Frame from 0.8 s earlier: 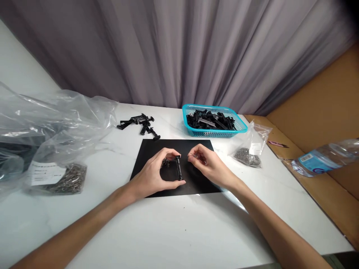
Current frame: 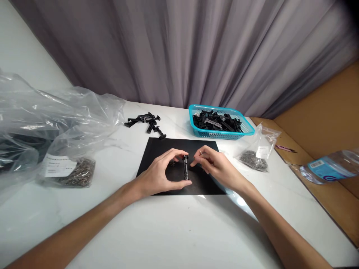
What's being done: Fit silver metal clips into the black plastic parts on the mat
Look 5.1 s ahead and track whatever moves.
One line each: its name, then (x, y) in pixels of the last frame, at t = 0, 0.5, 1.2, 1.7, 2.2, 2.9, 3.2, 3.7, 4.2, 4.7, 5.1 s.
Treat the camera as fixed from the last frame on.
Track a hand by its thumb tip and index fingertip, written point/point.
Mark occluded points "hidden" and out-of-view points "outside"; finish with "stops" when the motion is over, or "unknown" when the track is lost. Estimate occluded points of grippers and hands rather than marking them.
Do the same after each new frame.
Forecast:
black plastic part: (186, 167) (186, 167) (186, 167) (186, 169) (186, 170) (188, 172) (187, 172) (187, 172) (186, 171) (187, 174) (187, 180)
left hand: (190, 183)/(189, 157) (190, 182)/(189, 157) (190, 183)/(189, 158) (189, 184)/(189, 159) (189, 184)/(189, 159) (191, 186)/(190, 158) (191, 186)/(190, 161) (190, 185)/(190, 160) (188, 182)/(187, 158) (189, 184)/(189, 162) (189, 187)/(191, 168)
right hand: (197, 158)/(197, 161) (197, 162)/(191, 164) (198, 161)/(195, 163) (197, 163)/(197, 164) (197, 158)/(197, 158) (191, 160)/(191, 162) (193, 162)/(190, 165) (193, 163)/(190, 167) (192, 158)/(190, 161) (189, 161)/(191, 159) (186, 167)/(190, 163)

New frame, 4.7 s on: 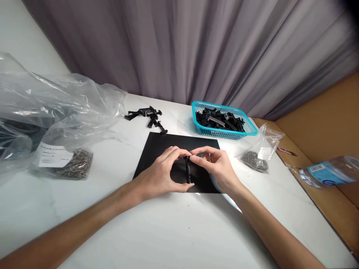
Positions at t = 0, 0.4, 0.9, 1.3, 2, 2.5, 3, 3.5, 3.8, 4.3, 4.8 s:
black plastic part: (188, 170) (188, 177) (185, 168) (184, 167) (183, 167) (183, 168) (184, 168) (186, 157) (199, 138) (206, 112) hidden
black plastic part: (162, 129) (162, 129) (162, 129) (162, 129) (162, 129) (162, 129) (162, 129) (162, 129) (154, 125) (153, 127) (158, 132)
thin metal tool with white tip: hidden hidden (216, 149) (198, 155) (192, 156) (190, 158) (226, 145) (193, 158) (208, 146) (217, 145) (224, 144)
left hand: (189, 181)/(191, 158) (189, 184)/(192, 165) (187, 179)/(189, 157) (187, 179)/(187, 159) (185, 178)/(186, 158) (185, 178)/(188, 159) (186, 181)/(188, 159) (185, 168)/(185, 145) (162, 138)/(164, 127) (161, 143)/(163, 140) (158, 140)/(162, 141)
right hand: (191, 158)/(192, 156) (188, 164)/(191, 160) (211, 142)/(200, 153) (198, 153)/(195, 156) (194, 154)/(191, 156) (194, 157)/(188, 159) (218, 143)/(210, 159) (187, 159)/(187, 160) (202, 144)/(199, 144) (212, 108)/(211, 113) (214, 135)/(214, 143)

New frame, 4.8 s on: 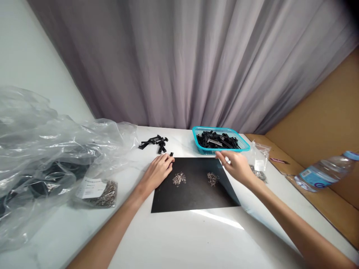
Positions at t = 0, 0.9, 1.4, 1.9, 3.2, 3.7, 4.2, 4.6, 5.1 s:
black plastic part: (171, 156) (190, 161) (193, 170) (196, 171) (207, 183) (208, 184) (209, 182) stops
thin metal tool with white tip: (228, 160) (229, 174) (220, 182) (224, 180) (224, 185) (219, 190) (216, 190) stops
left hand: (172, 163)/(175, 164) (193, 169)/(192, 160) (199, 170)/(195, 171) (190, 159)/(198, 167) (210, 201)/(207, 173) (212, 199)/(207, 172) (212, 196)/(208, 170) (210, 193)/(211, 170) (212, 193)/(208, 168)
right hand: (218, 154)/(219, 160) (221, 167)/(219, 168) (206, 175)/(204, 169) (206, 175)/(204, 171) (212, 174)/(209, 174) (211, 174)/(208, 175) (213, 173)/(210, 173) (214, 174)/(214, 173) (213, 175)/(211, 171)

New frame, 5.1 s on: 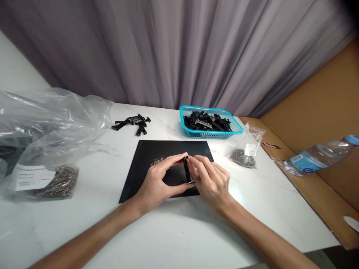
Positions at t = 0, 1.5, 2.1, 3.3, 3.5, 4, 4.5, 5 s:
thin metal tool with white tip: (193, 182) (196, 181) (203, 180) (198, 182) (198, 182) (203, 177) (201, 176) (202, 180)
left hand: (190, 184)/(188, 156) (190, 194)/(189, 160) (190, 195)/(191, 161) (189, 196)/(188, 162) stops
right hand: (193, 164)/(189, 159) (194, 166)/(190, 166) (196, 164)/(193, 168) (195, 166)/(191, 169) (197, 166)/(191, 168) (192, 165)/(191, 170) (193, 167)/(188, 166) (196, 164)/(191, 166)

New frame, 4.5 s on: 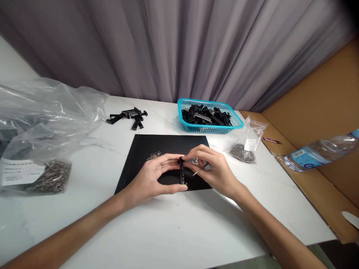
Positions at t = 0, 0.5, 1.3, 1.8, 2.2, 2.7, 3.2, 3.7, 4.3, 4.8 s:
black plastic part: (182, 171) (181, 170) (173, 164) (169, 157) (176, 167) (178, 170) (178, 170) (179, 169) (165, 150) (171, 152)
thin metal tool with white tip: (197, 172) (198, 176) (189, 164) (182, 169) hidden hidden hidden (202, 163) (187, 179) (188, 165)
left hand: (185, 191)/(184, 159) (185, 190)/(184, 158) (172, 174)/(179, 151) (174, 170)/(171, 145) (179, 183)/(176, 154) (181, 187)/(177, 158) (181, 188)/(178, 158) (184, 186)/(179, 157) (172, 154)/(165, 144) (176, 159)/(171, 147)
right hand: (189, 163)/(184, 162) (192, 159)/(187, 161) (188, 164)/(180, 160) (183, 164)/(180, 166) (190, 155)/(189, 158) (187, 162)/(184, 157) (187, 159)/(182, 158) (191, 160)/(185, 163) (183, 179)/(177, 174) (188, 164)/(185, 168)

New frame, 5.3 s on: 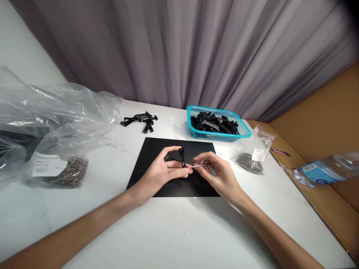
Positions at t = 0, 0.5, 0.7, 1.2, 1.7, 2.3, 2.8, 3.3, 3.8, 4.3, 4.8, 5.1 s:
black plastic part: (183, 158) (182, 164) (180, 163) (177, 159) (189, 173) (192, 180) stops
thin metal tool with white tip: (199, 166) (194, 172) (193, 173) (194, 169) (205, 162) (200, 166) (197, 171) (202, 167) (202, 171) (205, 168) (201, 168) (199, 170)
left hand: (189, 170)/(182, 150) (187, 179)/(181, 151) (186, 179)/(179, 151) (187, 173)/(176, 148) (194, 191)/(191, 160) (196, 198)/(193, 164) (196, 196)/(194, 165) (198, 203)/(193, 166) (198, 203)/(193, 166) (198, 204)/(193, 166) (199, 204)/(194, 168) (195, 197)/(193, 167)
right hand: (198, 166)/(197, 162) (193, 171)/(195, 160) (191, 173)/(193, 168) (190, 171)/(191, 173) (203, 163)/(203, 165) (198, 167)/(194, 168) (198, 169)/(194, 169) stops

